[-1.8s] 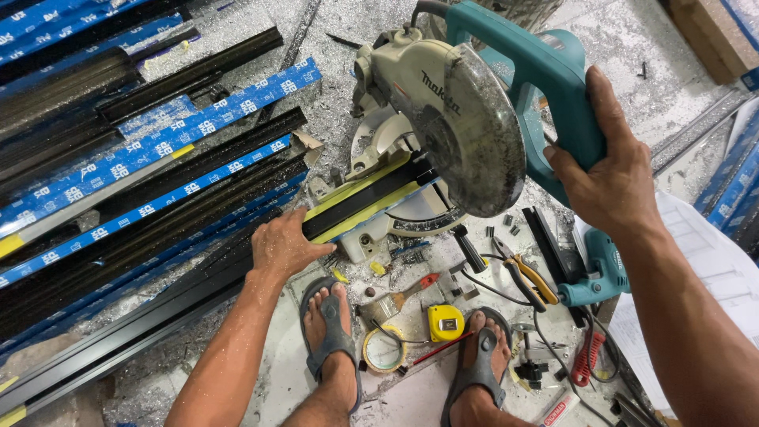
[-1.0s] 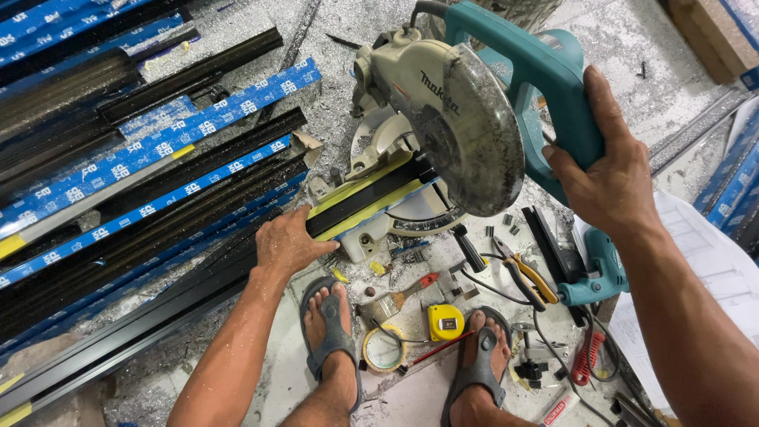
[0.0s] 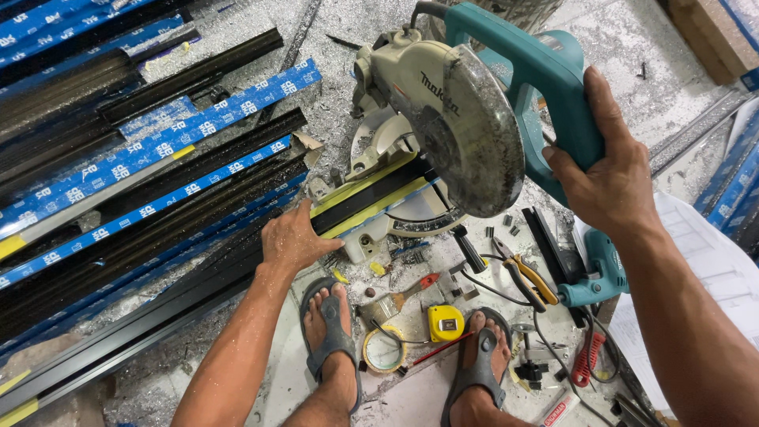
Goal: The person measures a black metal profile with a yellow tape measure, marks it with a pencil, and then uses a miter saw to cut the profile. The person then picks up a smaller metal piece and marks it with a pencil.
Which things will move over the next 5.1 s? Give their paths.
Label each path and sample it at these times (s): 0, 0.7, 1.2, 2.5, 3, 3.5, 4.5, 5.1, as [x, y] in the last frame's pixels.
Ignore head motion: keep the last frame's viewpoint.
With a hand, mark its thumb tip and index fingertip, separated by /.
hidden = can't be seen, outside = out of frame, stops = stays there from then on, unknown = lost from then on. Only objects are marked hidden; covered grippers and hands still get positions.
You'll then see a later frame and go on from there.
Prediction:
Makita miter saw with teal handle: [472, 113] [471, 113] [471, 113] [474, 91] [472, 89] [468, 105] stops
long black metal profile with yellow tape: [218, 279] [221, 276] [222, 275] [215, 286] [186, 336] [197, 328] [206, 321] [206, 321]
left hand: [343, 241]/[306, 198] [347, 240]/[309, 196] [349, 238]/[311, 194] [340, 248]/[303, 210] [295, 314]/[270, 277] [359, 286]/[334, 236] [404, 263]/[379, 204] [402, 253]/[375, 198]
right hand: [550, 154]/[595, 70] [551, 153]/[593, 71] [551, 153]/[593, 70] [552, 106]/[579, 4] [581, 65]/outside [580, 127]/[643, 78] [418, 252]/[398, 196] [410, 248]/[382, 196]

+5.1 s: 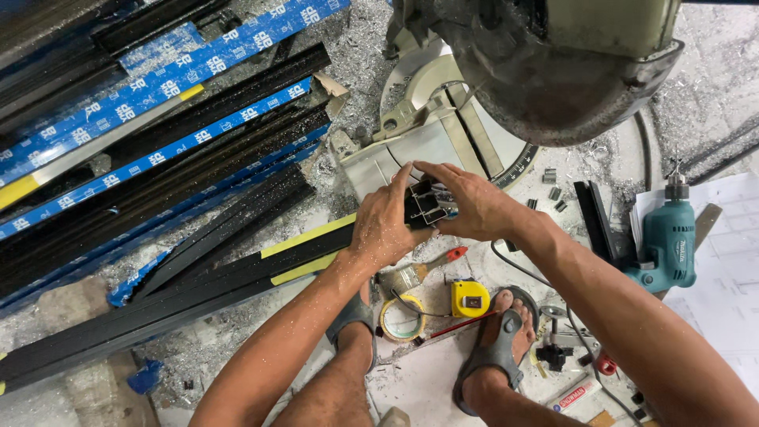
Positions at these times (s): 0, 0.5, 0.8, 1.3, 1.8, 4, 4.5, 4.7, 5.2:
Makita miter saw with teal handle: [551, 53] [551, 53] [551, 53] [551, 53] [551, 53] outside [566, 41] [565, 46] [565, 52]
long black metal profile with yellow tape: [219, 291] [221, 290] [224, 291] [228, 289] [229, 290] [241, 241] stops
small metal offcut: [445, 199] [447, 199] [458, 200] hidden hidden [487, 279] stops
left hand: [434, 229]/[407, 162] [431, 229]/[407, 165] [431, 229]/[410, 164] [435, 229]/[410, 167] [436, 229]/[410, 169] [381, 199]/[337, 143] stops
right hand: [445, 227]/[417, 162] [444, 226]/[419, 161] [470, 230]/[463, 172] [467, 259]/[463, 201] [468, 256]/[463, 197] outside [699, 97]/outside [692, 105]/outside [687, 111]/outside

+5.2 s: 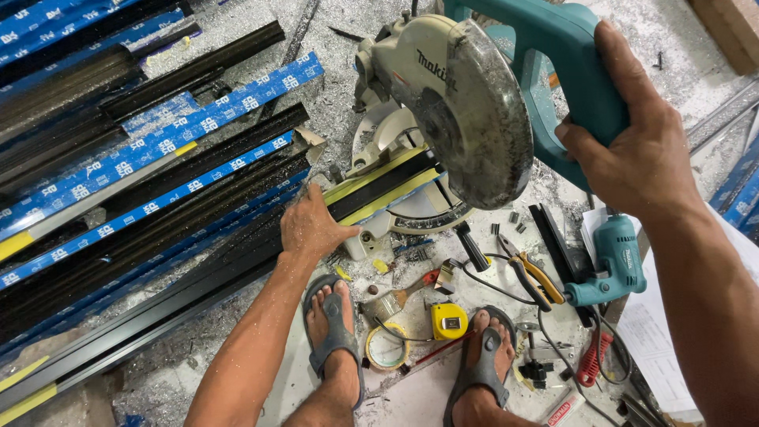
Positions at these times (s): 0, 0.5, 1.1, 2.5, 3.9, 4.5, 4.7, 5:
right hand: [566, 132]/[605, 22] [568, 133]/[606, 25] [569, 136]/[605, 30] [566, 138]/[609, 35] [561, 153]/[603, 62] stops

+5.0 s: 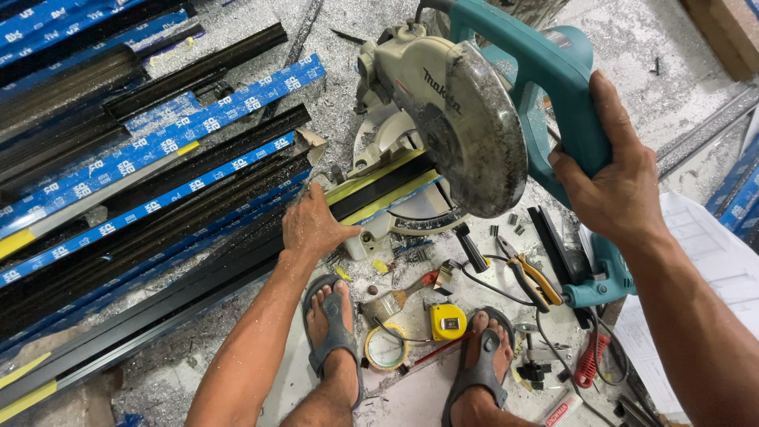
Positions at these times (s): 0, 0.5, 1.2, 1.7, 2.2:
Makita miter saw with teal handle: [477, 109] [477, 110] [477, 103] [473, 65] [468, 79]
long black metal profile with yellow tape: [228, 273] [228, 273] [227, 274] [207, 322] [190, 336]
left hand: [362, 229]/[317, 184] [362, 229]/[317, 186] [361, 230]/[319, 187] [335, 284]/[300, 258] [312, 303]/[285, 265]
right hand: [560, 157]/[601, 73] [559, 158]/[600, 73] [561, 143]/[603, 49] [568, 16]/[602, 14] [610, 16]/[630, 10]

